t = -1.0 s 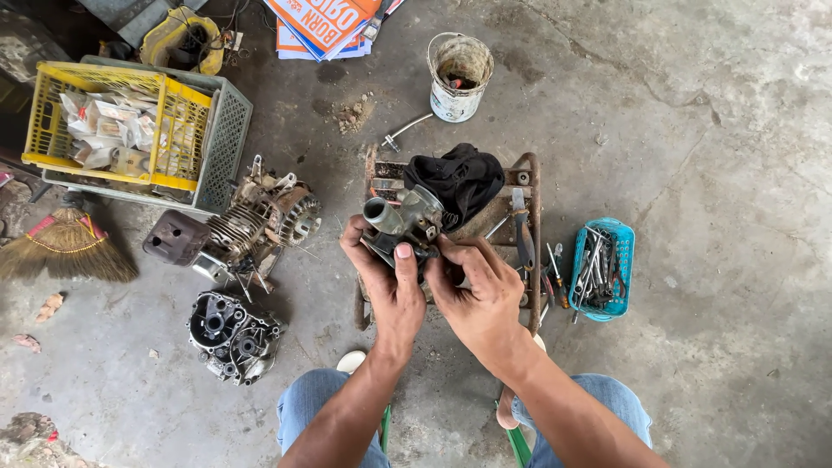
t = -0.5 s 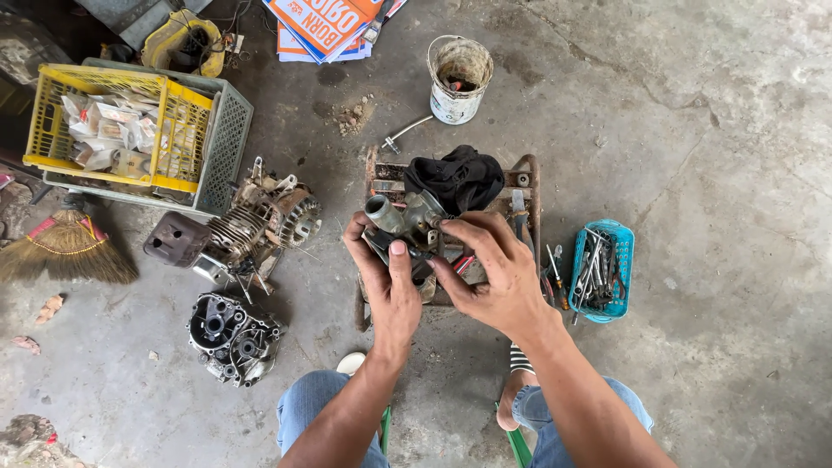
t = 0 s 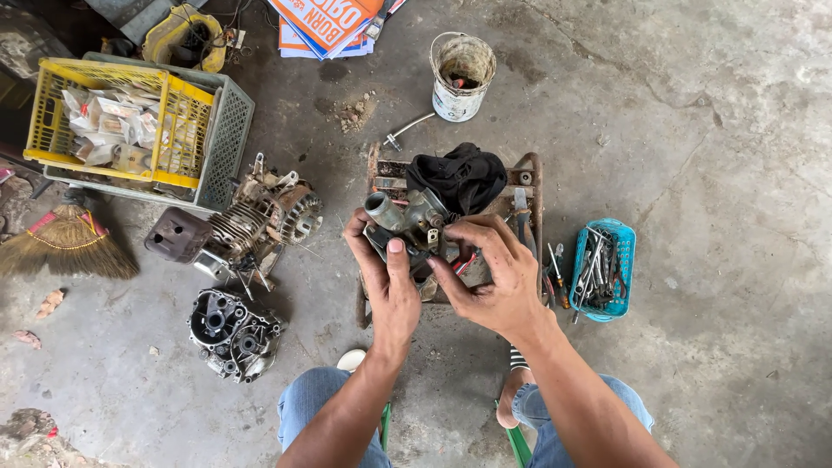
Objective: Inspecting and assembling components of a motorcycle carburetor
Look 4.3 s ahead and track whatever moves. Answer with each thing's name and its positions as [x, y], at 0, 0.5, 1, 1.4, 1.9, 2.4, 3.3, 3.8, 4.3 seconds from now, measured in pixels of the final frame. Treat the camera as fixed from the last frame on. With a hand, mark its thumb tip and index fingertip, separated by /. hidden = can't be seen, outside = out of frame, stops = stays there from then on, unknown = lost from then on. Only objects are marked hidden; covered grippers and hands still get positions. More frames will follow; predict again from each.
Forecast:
left hand: [394, 240]/[378, 210] [398, 241]/[379, 213] [397, 245]/[382, 214] [400, 243]/[387, 213] [400, 244]/[392, 215] [402, 243]/[391, 213] [394, 245]/[377, 215] [387, 255]/[364, 221] [381, 253]/[357, 224]
right hand: [436, 255]/[444, 229] [438, 251]/[432, 243] [440, 256]/[425, 241] [458, 240]/[450, 234] [453, 241]/[448, 243] [452, 240]/[446, 244] [434, 256]/[440, 251] [433, 257]/[436, 254] [431, 252]/[427, 226]

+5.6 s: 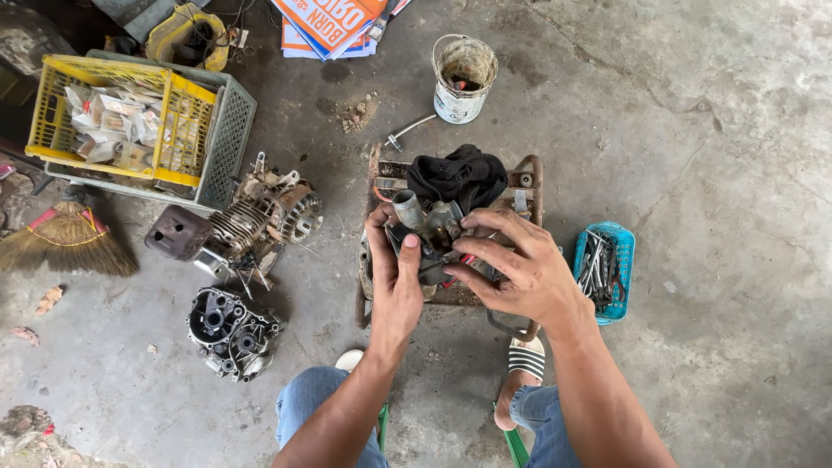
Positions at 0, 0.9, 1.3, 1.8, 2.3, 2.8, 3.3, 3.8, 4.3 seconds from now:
left hand: [405, 235]/[398, 210] [411, 237]/[405, 211] [421, 241]/[415, 213] [414, 234]/[408, 208] [405, 232]/[399, 206] [416, 234]/[414, 208] stops
right hand: [453, 267]/[453, 246] [469, 248]/[469, 232] [474, 273]/[456, 254] [469, 259]/[454, 254] [470, 256]/[459, 256] [468, 254]/[463, 247] [466, 255]/[449, 245] [474, 252]/[445, 240] [457, 263]/[440, 247]

